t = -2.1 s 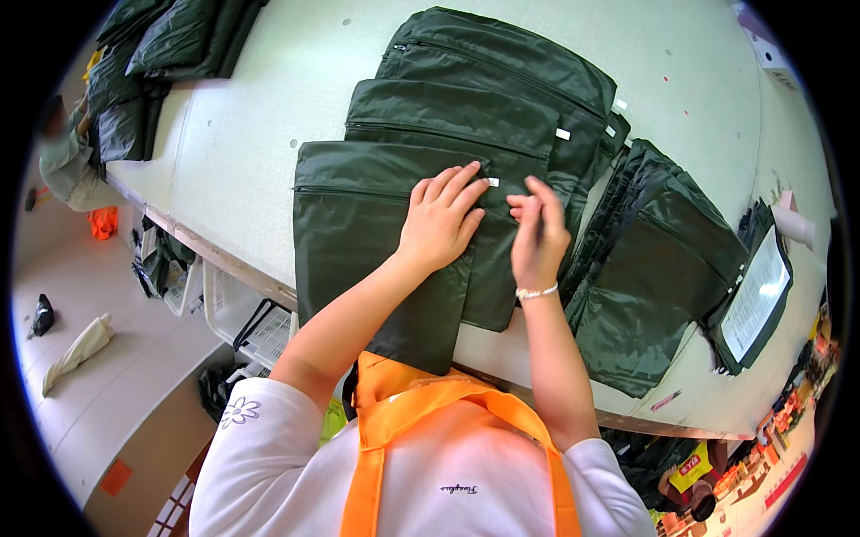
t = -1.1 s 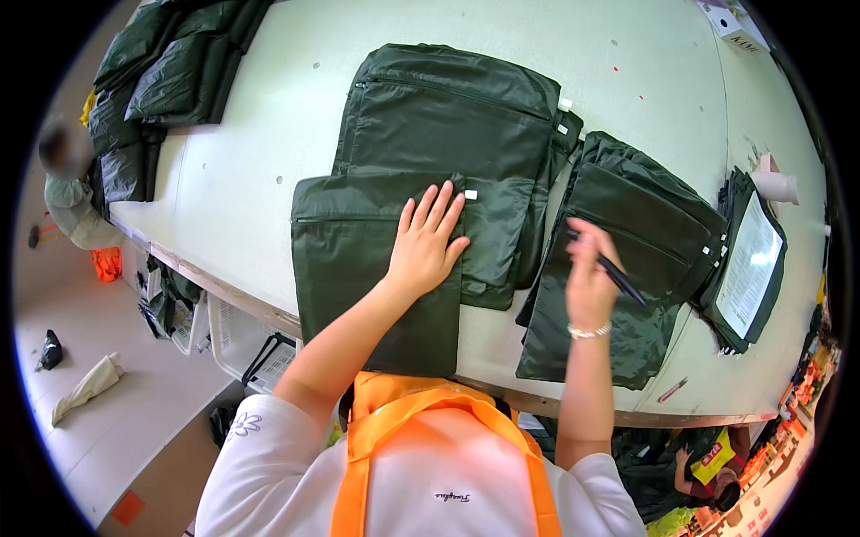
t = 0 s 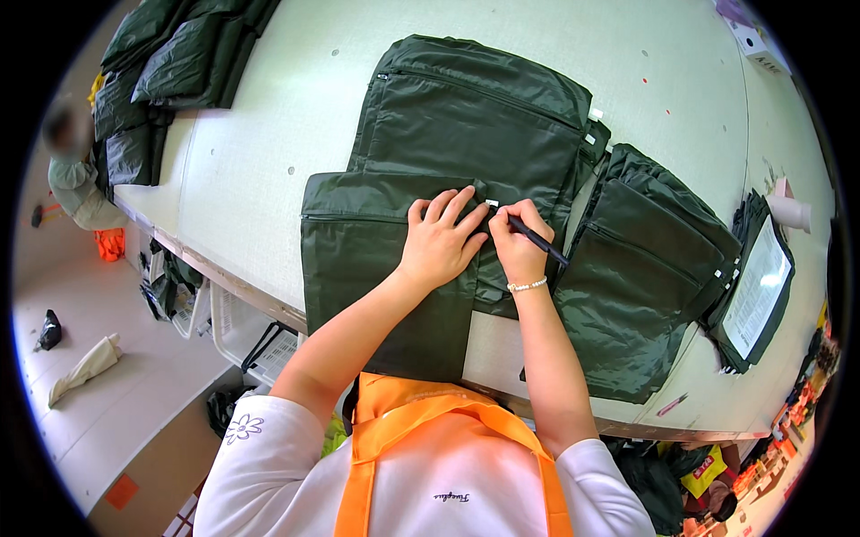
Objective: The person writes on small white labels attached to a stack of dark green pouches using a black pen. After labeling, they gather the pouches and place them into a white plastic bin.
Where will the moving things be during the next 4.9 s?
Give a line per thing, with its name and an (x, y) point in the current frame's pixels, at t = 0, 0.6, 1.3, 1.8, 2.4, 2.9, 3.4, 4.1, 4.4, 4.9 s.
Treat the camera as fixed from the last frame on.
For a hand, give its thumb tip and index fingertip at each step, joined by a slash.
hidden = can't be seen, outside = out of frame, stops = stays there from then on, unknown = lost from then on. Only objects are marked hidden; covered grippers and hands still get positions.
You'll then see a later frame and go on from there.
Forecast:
black pen: (535, 238) (446, 306) (660, 340) (550, 222) (539, 232) (520, 256) (656, 354) (532, 234) (527, 234) (518, 235)
dark green zip pouch: (387, 271) (390, 267) (632, 298) (632, 298) (632, 298) (632, 298) hidden hidden hidden hidden
dark green zip pouch: (468, 141) (468, 141) (419, 218) (386, 267) (386, 267) (386, 267) (599, 300) (633, 292) stops
dark green zip pouch: hidden hidden (460, 143) (460, 143) (460, 143) (460, 143) (434, 172) (373, 284) (630, 296) (630, 296)
left hand: (482, 234)/(484, 206) (447, 214)/(449, 183) (503, 202)/(502, 157) (482, 224)/(486, 194) (482, 224)/(488, 199) (475, 221)/(479, 196) (533, 153)/(535, 113) (459, 233)/(464, 206) stops
right hand: (499, 209)/(507, 215) (455, 271)/(464, 256) (678, 307)/(695, 296) (506, 194)/(513, 198) (504, 201)/(511, 210) (508, 218)/(516, 216) (671, 330)/(676, 317) (495, 208)/(501, 200) (486, 208)/(494, 218) (481, 210)/(488, 218)

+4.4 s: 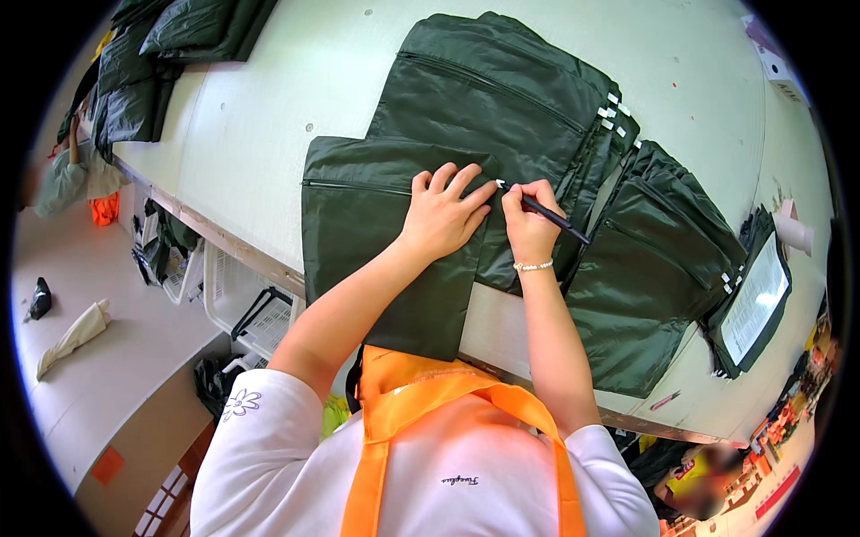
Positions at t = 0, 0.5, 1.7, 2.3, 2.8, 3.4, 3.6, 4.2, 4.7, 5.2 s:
black pen: (551, 215) (542, 215) (677, 345) (572, 196) (554, 198) (565, 204) (456, 267) (694, 340) (570, 195) (563, 205)
dark green zip pouch: (486, 124) (486, 124) (433, 182) (398, 231) (398, 231) (398, 231) (401, 229) (647, 278) (655, 272) (655, 272)
dark green zip pouch: hidden hidden (498, 115) (498, 115) (498, 115) (498, 115) (498, 115) (451, 159) (408, 231) (408, 231)
left hand: (483, 207)/(492, 185) (480, 206)/(487, 184) (538, 164)/(547, 125) (497, 194)/(503, 165) (497, 192)/(500, 166) (492, 188)/(493, 163) (460, 169)/(463, 146) (550, 160)/(561, 124) (504, 191)/(512, 163) (500, 192)/(512, 167)
right hand: (512, 184)/(519, 195) (506, 186)/(513, 194) (695, 316)/(711, 304) (526, 164)/(532, 170) (517, 166)/(524, 173) (523, 170)/(528, 170) (474, 233)/(475, 220) (704, 320)/(719, 311) (532, 165)/(539, 168) (529, 169)/(535, 180)

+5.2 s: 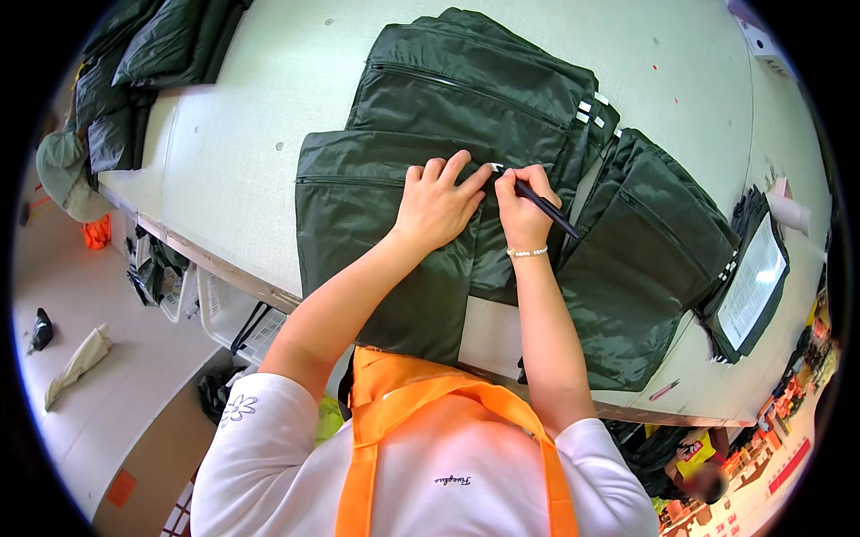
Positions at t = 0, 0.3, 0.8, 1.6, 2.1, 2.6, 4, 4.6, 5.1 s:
black pen: (543, 204) (541, 205) (546, 211) (692, 331) (552, 210) (540, 211) (699, 355) (547, 201) (523, 202)
dark green zip pouch: (383, 242) (383, 242) (383, 242) (622, 288) (635, 283) (635, 283) hidden hidden hidden
dark green zip pouch: (468, 121) (468, 121) (468, 121) (444, 159) (386, 254) (387, 252) (635, 304) (635, 287) (635, 287)
dark green zip pouch: hidden hidden hidden hidden (464, 127) (464, 127) (446, 152) (376, 253) (375, 249)
left hand: (477, 195)/(488, 169) (476, 194)/(488, 169) (475, 192)/(485, 164) (543, 156)/(548, 115) (478, 208)/(482, 177) (477, 208)/(484, 180) (557, 140)/(566, 105) (461, 200)/(465, 170) (460, 199)/(466, 173)
right hand: (506, 170)/(513, 180) (505, 170)/(512, 180) (516, 172)/(519, 174) (703, 319)/(712, 318) (508, 180)/(511, 175) (502, 178)/(510, 189) (707, 341)/(718, 338) (500, 176)/(506, 175) (485, 172)/(492, 181)

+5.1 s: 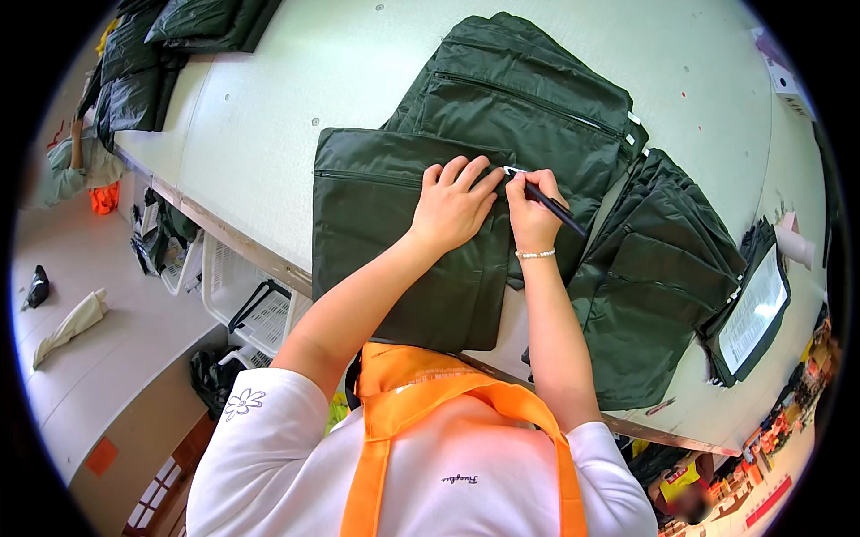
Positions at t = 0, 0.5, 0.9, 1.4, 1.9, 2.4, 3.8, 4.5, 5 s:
black pen: (551, 205) (548, 206) (473, 259) (701, 397) (660, 312) (563, 226) (678, 409) (591, 225) (566, 214)
dark green zip pouch: (400, 235) (400, 235) (398, 236) (647, 299) (640, 300) (640, 300) hidden hidden hidden
dark green zip pouch: (489, 289) (489, 289) (489, 289) (418, 242) (408, 233) (408, 236) (618, 306) (650, 301) (650, 301)
dark green zip pouch: (521, 134) (521, 134) (521, 134) (521, 134) (521, 134) (521, 134) (521, 134) (414, 235) (409, 230)
left hand: (490, 196)/(499, 171) (488, 196)/(493, 168) (467, 171)/(473, 150) (519, 209)/(520, 161) (494, 210)/(502, 175) (501, 214)/(511, 190) (565, 124)/(558, 87) (499, 221)/(505, 189) (507, 198)/(518, 175)
right hand: (517, 172)/(524, 181) (515, 175)/(521, 183) (482, 223)/(488, 210) (722, 359)/(727, 356) (660, 252)/(669, 229) (531, 191)/(536, 202) (695, 358)/(705, 363) (560, 188)/(563, 183) (534, 176)/(540, 187)

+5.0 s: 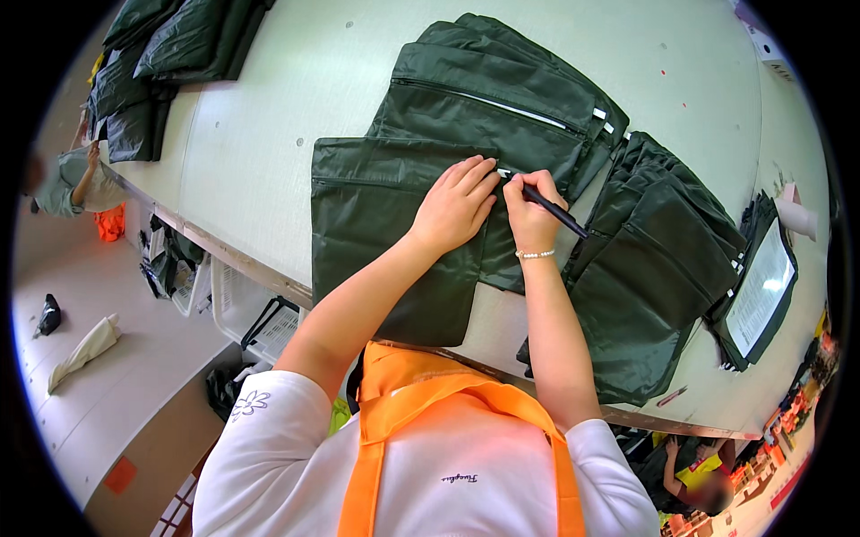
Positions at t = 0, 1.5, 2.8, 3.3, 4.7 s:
black pen: (551, 208) (699, 351) (545, 213) (463, 268) (550, 221)
dark green zip pouch: (396, 239) (637, 299) (641, 297) (641, 297) hidden
dark green zip pouch: (484, 134) (459, 168) (399, 254) (396, 251) (648, 316)
left hand: (491, 199)/(498, 174) (558, 158)/(570, 124) (476, 207)/(490, 184) (452, 192)/(453, 169) (488, 208)/(497, 182)
right hand: (514, 174)/(522, 184) (714, 329)/(727, 317) (508, 184)/(517, 196) (482, 231)/(482, 220) (516, 185)/(523, 195)

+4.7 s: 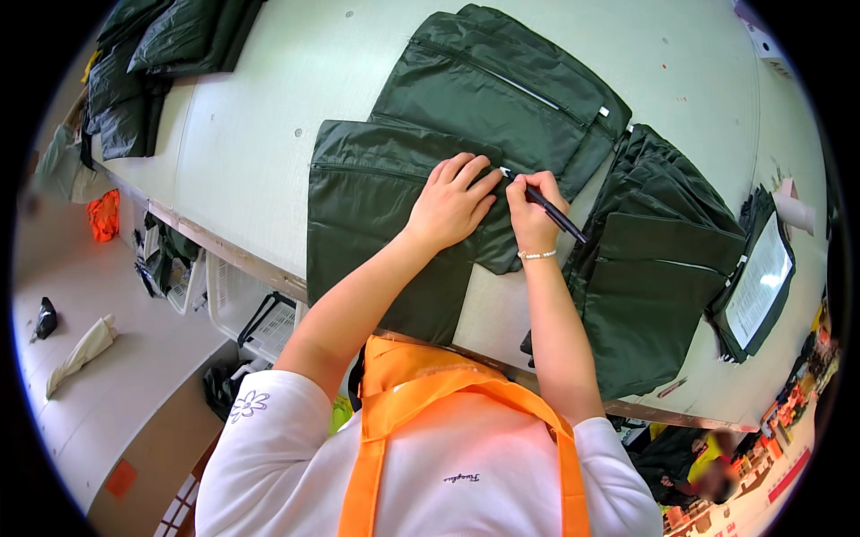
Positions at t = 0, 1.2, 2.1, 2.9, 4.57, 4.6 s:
black pen: (552, 211) (459, 253) (565, 214) (545, 210) (601, 259) (589, 246)
dark green zip pouch: (392, 231) (400, 230) (650, 290) (650, 290) hidden hidden
dark green zip pouch: (490, 118) (490, 118) (393, 226) (646, 288) stops
dark green zip pouch: hidden hidden (505, 117) (505, 117) (386, 227) (387, 225)
left hand: (489, 198)/(498, 172) (441, 142)/(444, 121) (485, 211)/(487, 182) (488, 188)/(500, 170) (455, 215)/(450, 179) (458, 211)/(453, 177)
right hand: (517, 174)/(525, 185) (468, 243)/(467, 227) (535, 179)/(542, 166) (513, 174)/(520, 182) (585, 229)/(582, 214) (562, 213)/(560, 199)

